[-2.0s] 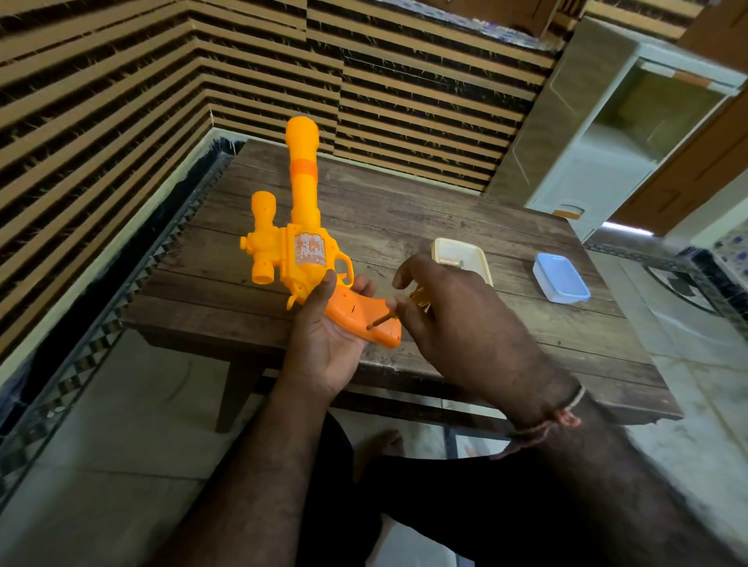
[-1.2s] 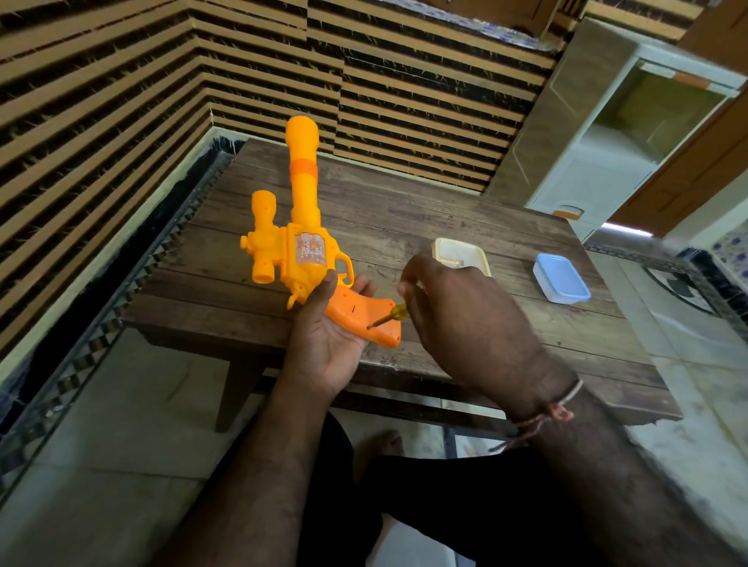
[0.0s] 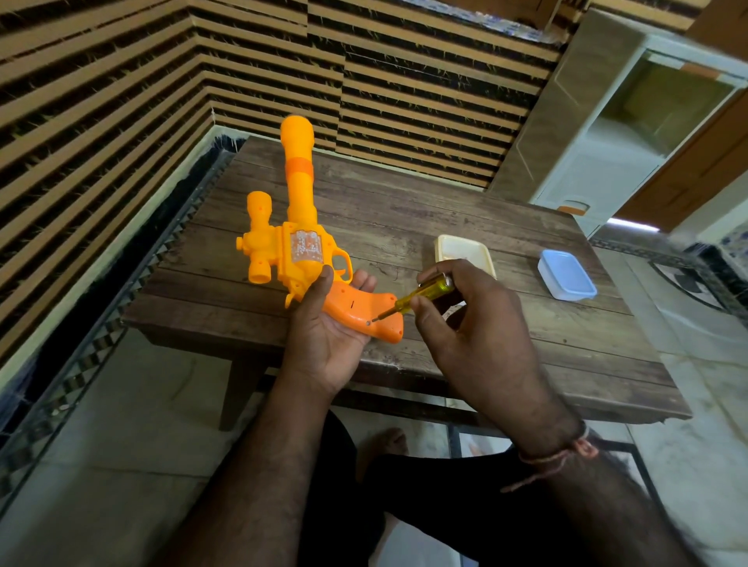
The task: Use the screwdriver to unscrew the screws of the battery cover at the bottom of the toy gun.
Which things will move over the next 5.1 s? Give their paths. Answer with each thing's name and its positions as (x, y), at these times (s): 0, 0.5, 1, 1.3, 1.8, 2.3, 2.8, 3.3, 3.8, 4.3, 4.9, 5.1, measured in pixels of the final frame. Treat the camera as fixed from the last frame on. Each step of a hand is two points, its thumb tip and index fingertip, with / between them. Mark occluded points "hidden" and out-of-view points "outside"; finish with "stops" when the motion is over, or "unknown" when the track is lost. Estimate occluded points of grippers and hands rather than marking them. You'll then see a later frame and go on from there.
yellow-handled screwdriver: (413, 299) (408, 299) (407, 301) (398, 307) (401, 314) (401, 312) (402, 309) (400, 307) (401, 309) (401, 304) (407, 311) (403, 312)
right hand: (413, 299)/(416, 283) (407, 299)/(411, 284) (411, 305)/(408, 286) (399, 286)/(395, 289) (402, 296)/(402, 287) (397, 308)/(390, 291) (413, 319)/(389, 292) (401, 315)/(385, 284) (403, 319)/(387, 294) (402, 312)/(389, 291) (417, 316)/(397, 302) (401, 322)/(392, 306)

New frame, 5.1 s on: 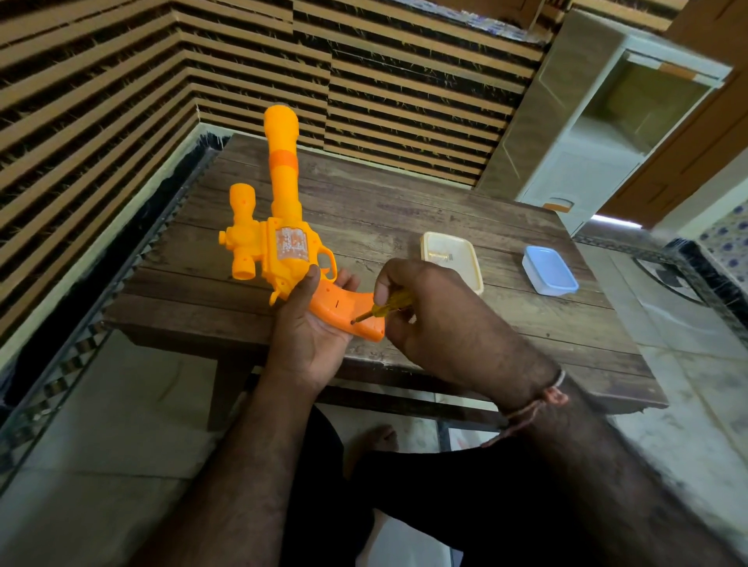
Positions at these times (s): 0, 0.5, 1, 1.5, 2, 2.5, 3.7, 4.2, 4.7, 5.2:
orange and yellow toy gun: (291, 243) (264, 249) (264, 244) (270, 243) (271, 244) (274, 244) (273, 244) (273, 245) (268, 245) (263, 247)
yellow-handled screwdriver: (387, 307) (377, 298) (384, 303) (388, 306) (385, 310) (385, 307) (387, 309) (379, 306) (369, 290) (370, 292)
left hand: (325, 270)/(337, 261) (344, 286)/(333, 263) (340, 290)/(344, 264) (343, 294)/(347, 274) (343, 295)/(345, 269) (346, 295)/(344, 270) (350, 291)/(341, 274) (344, 296)/(339, 260) (346, 294)/(338, 272) (341, 290)/(338, 270)
right hand: (385, 317)/(375, 301) (378, 306)/(367, 291) (386, 306)/(379, 296) (382, 310)/(383, 287) (382, 311)/(373, 293) (397, 316)/(371, 289) (381, 302)/(385, 302) (376, 307)/(364, 294) (363, 291)/(356, 281) (359, 290)/(359, 286)

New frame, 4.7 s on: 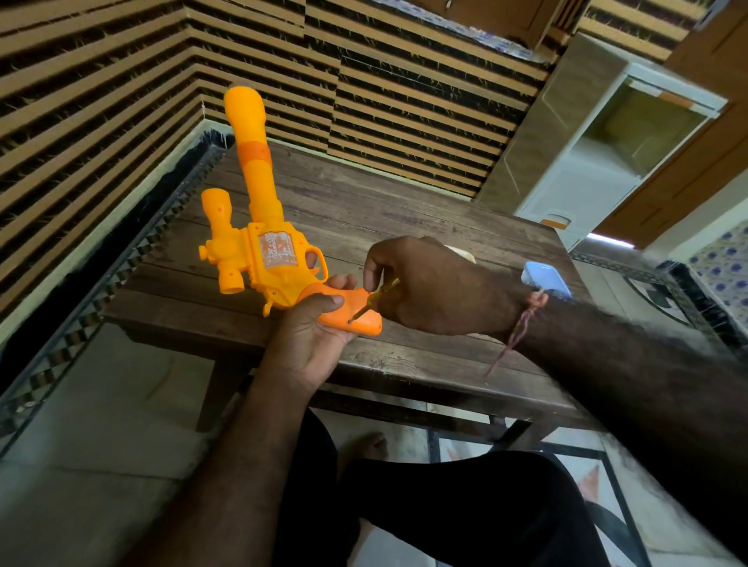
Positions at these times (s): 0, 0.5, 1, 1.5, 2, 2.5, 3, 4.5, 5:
yellow-handled screwdriver: (375, 299) (376, 302) (377, 301) (375, 311) (377, 313) (378, 308) (375, 305) (379, 278) (381, 279)
left hand: (350, 302)/(345, 279) (346, 297)/(344, 277) (345, 302)/(345, 277) (347, 298)/(349, 277) (348, 297)/(349, 275) (341, 299)/(343, 278) (347, 300)/(343, 276) (338, 291)/(324, 261) (347, 293)/(342, 271)
right hand: (369, 300)/(363, 290) (365, 299)/(365, 295) (364, 297)/(367, 292) (366, 294)/(371, 294) (367, 292)/(373, 292) (376, 296)/(373, 286) (365, 293)/(366, 288) (376, 281)/(394, 231) (384, 277)/(403, 239)

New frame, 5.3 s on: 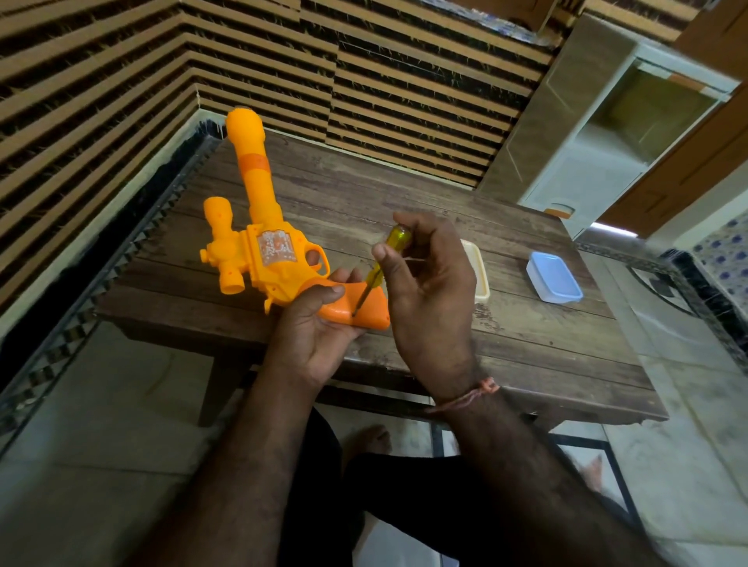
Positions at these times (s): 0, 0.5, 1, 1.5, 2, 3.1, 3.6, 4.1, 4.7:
yellow-handled screwdriver: (380, 268) (378, 267) (372, 267) (377, 268) (376, 266) (372, 269) (381, 266) (398, 275) (389, 278)
right hand: (383, 246)/(401, 218) (382, 244)/(393, 220) (384, 248)/(393, 218) (392, 249)/(396, 223) (375, 253)/(394, 225) (365, 252)/(377, 229) (388, 259)/(391, 214) (409, 270)/(425, 234) (393, 273)/(400, 240)

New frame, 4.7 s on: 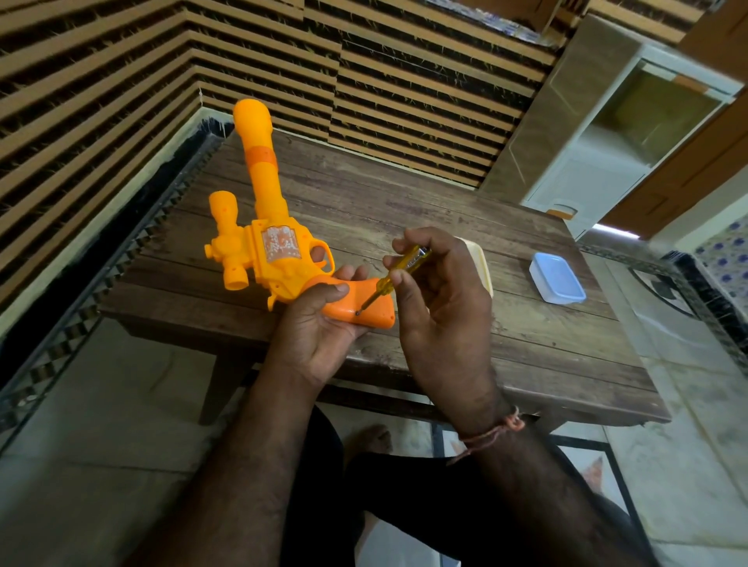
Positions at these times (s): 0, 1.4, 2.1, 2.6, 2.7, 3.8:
yellow-handled screwdriver: (394, 277) (399, 295) (391, 282) (392, 278) (394, 279) (388, 270)
right hand: (398, 273)/(406, 239) (401, 273)/(427, 269) (399, 276)/(418, 244) (396, 267)/(420, 247) (399, 259)/(422, 247) (403, 258)/(412, 225)

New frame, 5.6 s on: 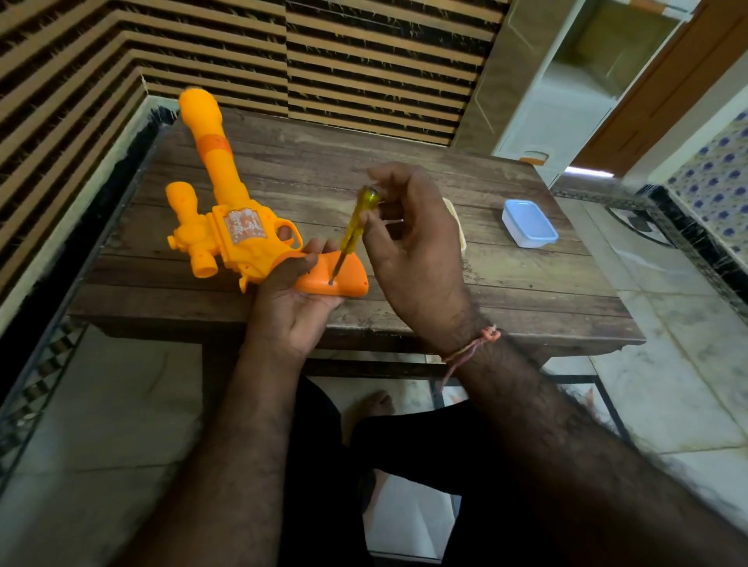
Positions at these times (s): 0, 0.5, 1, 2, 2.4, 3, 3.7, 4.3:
right hand: (366, 215)/(370, 179) (356, 218)/(362, 189) (359, 211)/(369, 189) (361, 215)/(362, 181) (371, 210)/(369, 177) (354, 204)/(366, 185) (369, 210)/(372, 177) (350, 207)/(361, 183)

